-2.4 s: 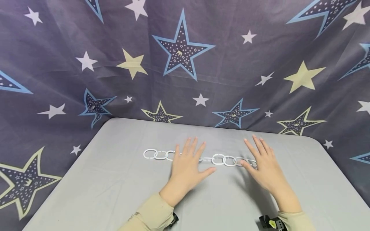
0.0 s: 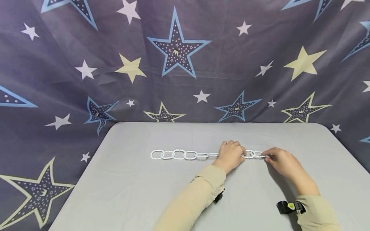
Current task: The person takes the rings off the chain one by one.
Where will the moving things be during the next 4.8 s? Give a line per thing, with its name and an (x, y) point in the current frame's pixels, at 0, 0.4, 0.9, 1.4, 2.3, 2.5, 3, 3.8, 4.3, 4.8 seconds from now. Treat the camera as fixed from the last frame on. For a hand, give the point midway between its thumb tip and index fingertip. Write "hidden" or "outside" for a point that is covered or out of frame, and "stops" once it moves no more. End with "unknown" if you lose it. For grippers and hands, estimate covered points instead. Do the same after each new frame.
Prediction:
white plastic chain: (191, 155) (191, 155) (191, 155) (199, 155) (202, 156) (203, 156) (206, 157) (204, 157) stops
white plastic ring: (260, 155) (259, 155) (260, 155) (260, 154) (259, 153) (259, 152) (257, 152) (254, 151) (252, 153) (250, 155)
right hand: (259, 157) (259, 157) (260, 157) (259, 155) (259, 151) (258, 150) (257, 149) (252, 146) (248, 146) (245, 148)

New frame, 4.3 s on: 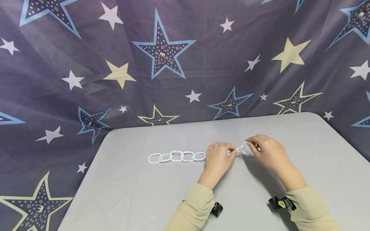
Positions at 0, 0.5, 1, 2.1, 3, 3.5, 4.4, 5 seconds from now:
white plastic ring: (246, 148) (244, 151) (243, 152) (241, 152) (242, 151) (245, 145) (255, 136) (260, 132)
right hand: (243, 142) (239, 143) (238, 144) (237, 146) (239, 144) (244, 140) (254, 130) (261, 128)

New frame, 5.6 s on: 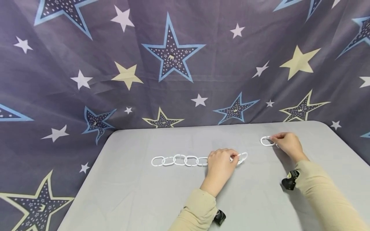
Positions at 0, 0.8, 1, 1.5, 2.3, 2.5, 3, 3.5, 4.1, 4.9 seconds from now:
white plastic ring: (242, 157) (242, 157) (242, 157) (242, 157) (242, 155) (240, 155) (239, 154) (238, 153) stops
right hand: (267, 138) (266, 138) (265, 138) (268, 136) (256, 145) (251, 148) (241, 154) (236, 158) stops

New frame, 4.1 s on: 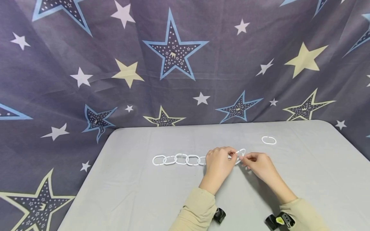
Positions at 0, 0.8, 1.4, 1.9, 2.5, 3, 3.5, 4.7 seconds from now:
white plastic ring: (240, 153) (238, 153) (238, 154) (236, 152) (234, 152) (230, 153) (230, 154) (227, 157)
left hand: (232, 152) (230, 152) (230, 151) (226, 148) (226, 149) (225, 147) (225, 148) (225, 152)

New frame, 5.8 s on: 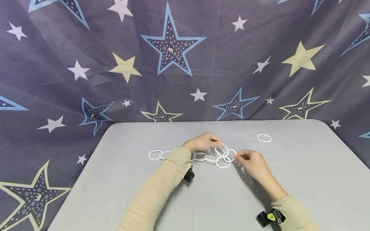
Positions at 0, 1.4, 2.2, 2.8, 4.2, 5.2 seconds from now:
white plastic chain: (197, 157) (179, 154) (189, 156) (189, 155) (178, 153) (187, 155)
white plastic ring: (221, 151) (232, 136) (242, 135) stops
left hand: (218, 144) (224, 133) (235, 131) (238, 131) (230, 132) (218, 150)

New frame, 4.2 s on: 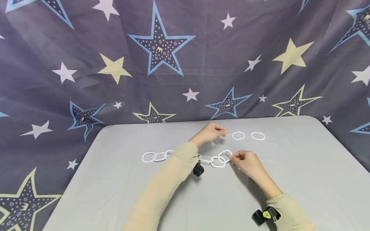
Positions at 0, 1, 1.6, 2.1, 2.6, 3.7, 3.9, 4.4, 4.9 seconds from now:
white plastic chain: (172, 155) (180, 156) stops
white plastic ring: (225, 156) (225, 156) (225, 156) (224, 155) (224, 154) (223, 148) stops
left hand: (224, 131) (211, 150) (209, 157) (210, 158) (210, 157) (211, 153) stops
right hand: (227, 158) (226, 158) (225, 157) (225, 156) (225, 154) (223, 143) stops

